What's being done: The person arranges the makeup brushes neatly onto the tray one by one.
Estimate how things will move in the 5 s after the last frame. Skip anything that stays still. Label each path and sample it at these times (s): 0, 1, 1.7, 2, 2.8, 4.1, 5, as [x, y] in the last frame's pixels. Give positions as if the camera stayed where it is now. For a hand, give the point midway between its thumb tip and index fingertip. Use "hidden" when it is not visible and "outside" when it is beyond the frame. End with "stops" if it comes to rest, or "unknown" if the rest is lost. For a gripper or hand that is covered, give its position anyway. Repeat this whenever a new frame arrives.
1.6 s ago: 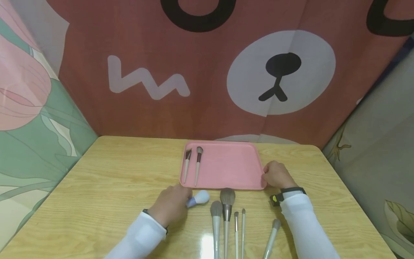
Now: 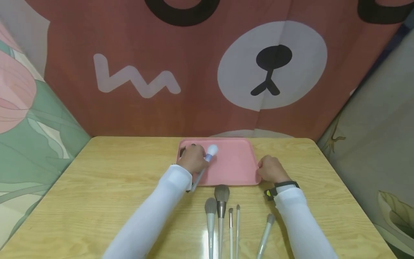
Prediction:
left hand: [208, 162] [203, 156] [202, 157] [202, 157] [202, 154] [201, 170] [216, 224]

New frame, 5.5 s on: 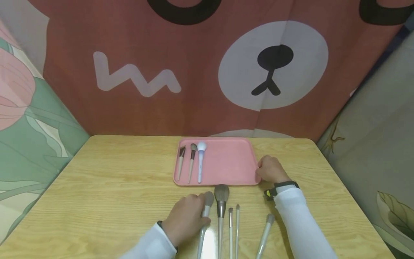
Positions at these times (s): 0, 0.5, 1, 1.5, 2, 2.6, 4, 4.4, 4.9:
gray tapered blush brush: [204, 223] [198, 207] [194, 202] [192, 203] [191, 202] [191, 203] [190, 203] [190, 194] [199, 186]
left hand: [208, 215] [197, 209] [190, 205] [188, 204] [189, 203] [188, 204] [189, 201] [191, 194] [203, 186]

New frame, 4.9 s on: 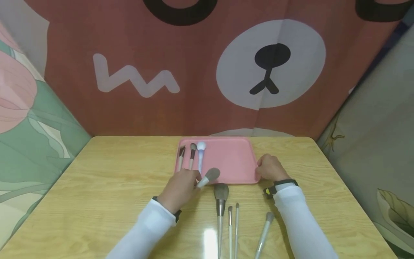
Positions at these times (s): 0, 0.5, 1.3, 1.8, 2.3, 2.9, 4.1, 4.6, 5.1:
gray tapered blush brush: [199, 186] [210, 171] [213, 161] [213, 155] [212, 151] [212, 151] [210, 157] stops
left hand: [202, 185] [213, 172] [215, 157] [212, 154] [212, 154] [212, 154] [211, 157] [214, 170] [219, 192]

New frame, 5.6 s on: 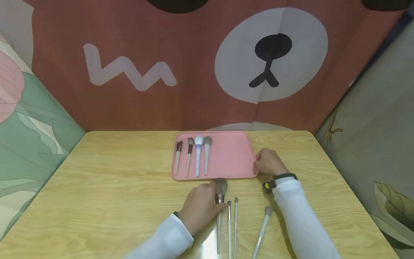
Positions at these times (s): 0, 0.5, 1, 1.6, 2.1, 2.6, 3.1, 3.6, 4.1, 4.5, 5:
large brown powder brush: [219, 214] [213, 213] [210, 199] [208, 196] [208, 197] [208, 196] [208, 196] [207, 196] [205, 187] [210, 181] [219, 170]
left hand: [223, 202] [216, 206] [210, 201] [205, 200] [205, 201] [205, 200] [205, 200] [205, 200] [206, 193] [212, 184] [223, 171]

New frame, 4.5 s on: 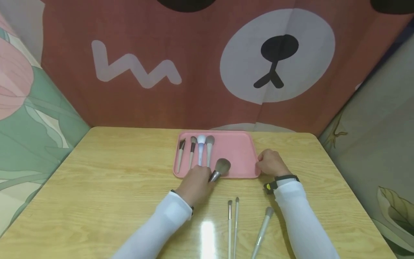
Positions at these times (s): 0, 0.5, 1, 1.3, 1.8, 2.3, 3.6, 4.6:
large brown powder brush: [212, 180] [222, 169] [224, 154] [224, 149] [223, 144] [223, 143] [222, 142] [222, 152]
left hand: [214, 183] [225, 171] [227, 152] [227, 148] [222, 147] [223, 146] [223, 146] [224, 151]

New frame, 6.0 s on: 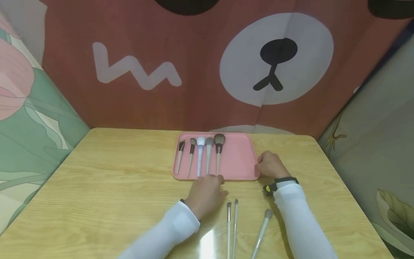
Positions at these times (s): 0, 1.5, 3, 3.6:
small flat eyeshadow brush: [228, 231] [210, 226] [221, 200] [220, 198]
left hand: [226, 190] [220, 207] [219, 203] [218, 201]

